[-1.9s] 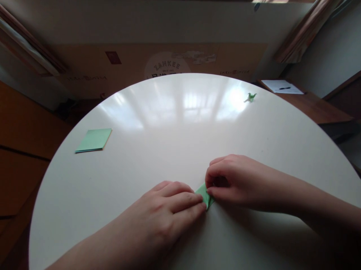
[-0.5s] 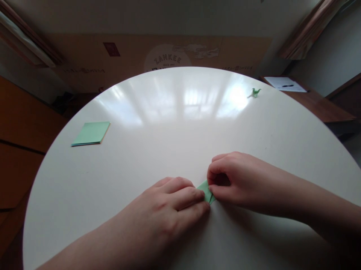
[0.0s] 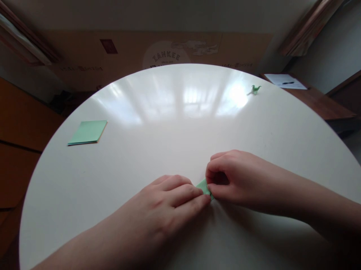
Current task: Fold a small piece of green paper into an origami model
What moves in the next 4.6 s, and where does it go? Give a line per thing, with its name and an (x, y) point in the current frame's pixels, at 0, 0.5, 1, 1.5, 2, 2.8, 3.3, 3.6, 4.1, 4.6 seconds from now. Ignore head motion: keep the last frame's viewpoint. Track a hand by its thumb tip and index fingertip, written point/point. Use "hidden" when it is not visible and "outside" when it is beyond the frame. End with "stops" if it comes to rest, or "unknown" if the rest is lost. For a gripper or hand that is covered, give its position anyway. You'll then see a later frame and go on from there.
small folded green paper: (204, 188) (205, 190) (205, 190) (205, 189) (206, 191) (206, 189) (208, 190) (205, 189) (209, 192) (212, 196)
left hand: (196, 212)/(212, 209) (199, 214)/(212, 210) (197, 215)/(209, 216) (197, 212)/(209, 208) (196, 215)/(208, 215) (197, 214)/(211, 208) (197, 216)/(212, 208) (202, 223)/(214, 200) (205, 219)/(216, 210) (199, 210)/(212, 205)
right hand: (215, 188)/(218, 194) (214, 188)/(218, 195) (213, 188)/(218, 194) (214, 187)/(218, 193) (214, 188)/(219, 195) (214, 185)/(218, 189) (220, 179)/(218, 186) (224, 191)/(222, 202) (225, 191)/(227, 207) (224, 197)/(231, 208)

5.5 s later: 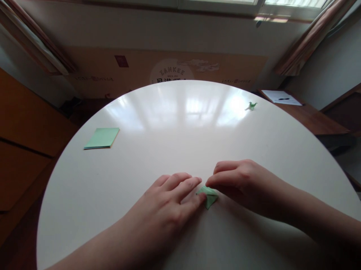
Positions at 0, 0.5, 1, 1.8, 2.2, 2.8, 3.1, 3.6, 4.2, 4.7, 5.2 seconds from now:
small folded green paper: (208, 197) (209, 196) (207, 196) (206, 194) (206, 192) (210, 189) (209, 189) (222, 210) (206, 191) (205, 177) (206, 179)
left hand: (193, 207)/(209, 194) (194, 205)/(209, 193) (194, 209)/(208, 196) (195, 211)/(208, 196) (191, 210)/(207, 197) (203, 223)/(217, 204) (208, 226)/(216, 197) (203, 206)/(220, 211) (194, 169)/(204, 171) (199, 178)/(203, 175) (194, 175)/(201, 175)
right hand: (218, 187)/(210, 197) (221, 194)/(223, 208) unknown

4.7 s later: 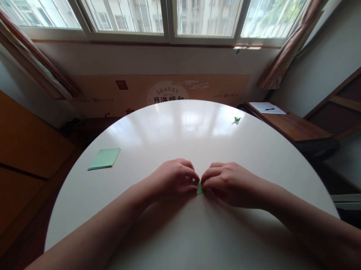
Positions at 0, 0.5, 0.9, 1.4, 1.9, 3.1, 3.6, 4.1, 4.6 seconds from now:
left hand: (196, 190)/(200, 186) (192, 187)/(198, 187) (193, 189)/(198, 188) (194, 186)/(196, 187) (195, 188)/(198, 188) (192, 206)/(209, 211) (188, 199)/(209, 201) (186, 201)/(207, 206) (186, 199)/(211, 203)
right hand: (210, 190)/(201, 197) (203, 193)/(203, 192) (205, 192)/(202, 196) (203, 195)/(204, 193) (206, 193)/(206, 195) (213, 189)/(209, 189) (214, 192)/(213, 190) (211, 191)/(204, 187) (213, 191)/(208, 188)

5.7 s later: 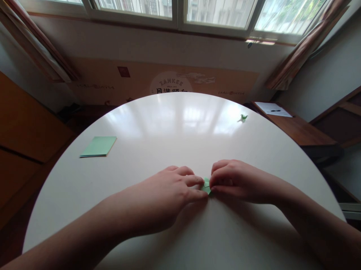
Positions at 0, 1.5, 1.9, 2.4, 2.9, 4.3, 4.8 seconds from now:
small folded green paper: (207, 187) (211, 191) (206, 195) (206, 196) (206, 197) (208, 196) (208, 195)
left hand: (186, 196)/(213, 202) (205, 191)/(205, 197) (202, 189)/(204, 193) (200, 188)/(203, 192) (201, 190)/(202, 194) (204, 185)/(204, 191) (203, 185)/(203, 188)

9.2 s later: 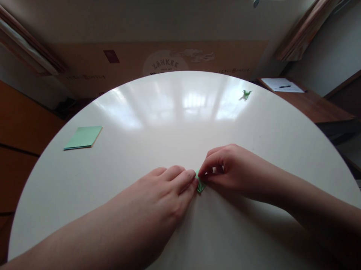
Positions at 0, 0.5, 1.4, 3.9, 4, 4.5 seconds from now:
small folded green paper: (200, 184) (199, 181) (203, 184) (202, 186) (202, 188) (198, 192)
right hand: (208, 176)/(201, 184) (208, 178)/(203, 187) (215, 180)/(206, 183) (212, 186)/(204, 182) (211, 187)/(202, 176) (214, 192)/(199, 184)

